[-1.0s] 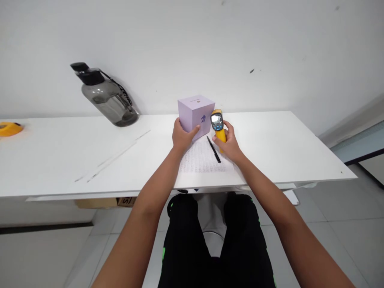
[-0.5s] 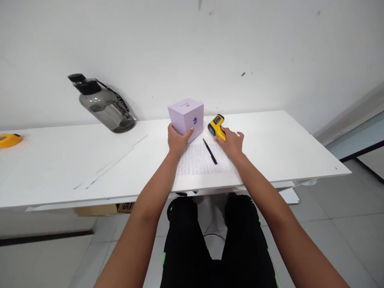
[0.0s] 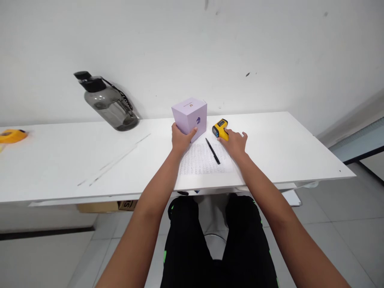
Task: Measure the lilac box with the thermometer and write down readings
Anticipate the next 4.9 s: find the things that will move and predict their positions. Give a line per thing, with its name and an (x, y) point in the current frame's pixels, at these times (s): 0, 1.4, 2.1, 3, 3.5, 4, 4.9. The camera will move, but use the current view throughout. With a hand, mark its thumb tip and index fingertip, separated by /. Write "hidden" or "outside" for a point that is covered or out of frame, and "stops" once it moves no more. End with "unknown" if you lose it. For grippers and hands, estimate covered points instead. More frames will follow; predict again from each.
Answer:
yellow infrared thermometer: (220, 130) (222, 130) (221, 129) (236, 113) (231, 115) (228, 116) (221, 130)
black pen: (213, 151) (215, 151) (232, 128) (245, 127) (242, 128) (244, 129) (227, 130)
right hand: (219, 137)/(223, 132) (214, 141)/(208, 138) (221, 133)/(226, 124) (234, 131)/(242, 120) (231, 131)/(237, 118) (230, 136)/(240, 119) (219, 136)/(222, 125)

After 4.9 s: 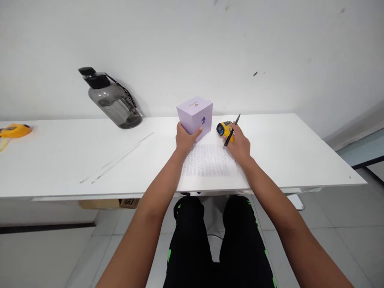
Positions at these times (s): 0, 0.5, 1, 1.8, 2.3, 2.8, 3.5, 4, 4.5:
black pen: (232, 130) (248, 149) (249, 151) (239, 148) (239, 149) (240, 146) stops
right hand: (223, 136)/(227, 125) (237, 138)/(237, 132) (232, 141)/(231, 153) (225, 151)/(234, 160) (224, 153)/(232, 162) (226, 150)/(235, 159) (226, 149)/(235, 158) (227, 150)/(238, 157) (227, 150)/(239, 157)

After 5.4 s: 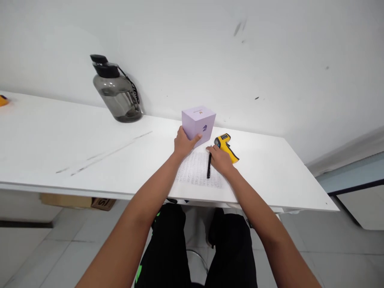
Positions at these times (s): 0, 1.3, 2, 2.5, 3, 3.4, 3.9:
yellow infrared thermometer: (225, 146) (211, 143) (211, 144) (213, 143) (221, 138) (228, 139) (228, 139)
left hand: (202, 135)/(189, 128) (196, 132)/(187, 129) stops
right hand: (212, 154)/(206, 149) (207, 152)/(208, 146) (209, 148)/(206, 149) (210, 148)/(206, 148) (217, 147)/(221, 136) (222, 150)/(224, 136) (221, 152)/(225, 135)

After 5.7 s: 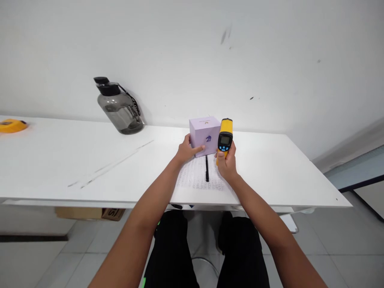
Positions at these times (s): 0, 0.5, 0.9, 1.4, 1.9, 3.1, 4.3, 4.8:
lilac cube box: (205, 135) (205, 135) (197, 132) (194, 130) (196, 131) (195, 135) stops
yellow infrared thermometer: (225, 138) (224, 138) (231, 136) (228, 142) (226, 143) (232, 152) stops
black pen: (207, 169) (207, 169) (207, 169) (207, 169) (207, 169) (252, 179) (244, 179) (241, 179)
left hand: (205, 146)/(193, 135) (204, 145)/(194, 135) (201, 142)/(187, 133) (201, 144)/(183, 132) (202, 150)/(178, 135) (199, 182)/(195, 173) (214, 195)/(220, 188) (216, 196)/(220, 188)
right hand: (219, 151)/(224, 137) (217, 149)/(225, 136) (224, 143)/(233, 137) (225, 148)/(231, 142) (222, 149)/(225, 143) (234, 170)/(232, 178) (225, 173)/(225, 181) (222, 174)/(222, 184)

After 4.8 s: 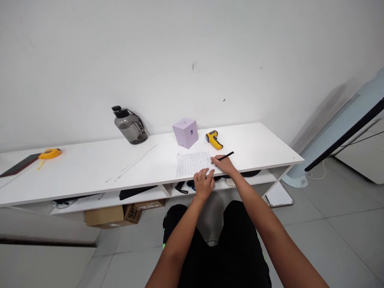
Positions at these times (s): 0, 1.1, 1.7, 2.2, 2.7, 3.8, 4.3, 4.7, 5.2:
black pen: (224, 158) (224, 156) (224, 156) (225, 156) (224, 156) (206, 154) (207, 155) (206, 150) (206, 150)
right hand: (211, 158)/(212, 164) (212, 158)/(213, 164) (212, 157)/(213, 164) (213, 157)/(214, 163) (213, 157)/(214, 164) (215, 157)/(213, 152) (214, 156)/(212, 152) (209, 145)/(214, 137) (213, 144)/(215, 141)

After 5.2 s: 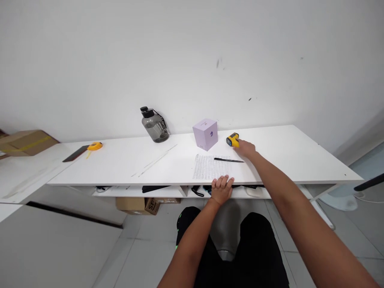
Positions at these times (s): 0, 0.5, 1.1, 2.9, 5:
yellow infrared thermometer: (233, 141) (216, 142) (220, 139) (218, 142) (221, 139)
left hand: (228, 186)/(232, 180) (229, 187)/(231, 180) (210, 150)/(190, 145) (208, 141)/(194, 136) (209, 141)/(198, 135)
right hand: (233, 148)/(236, 144) (211, 146)/(215, 143) (213, 144)/(218, 145) (210, 145)/(214, 147) (214, 145)/(220, 145)

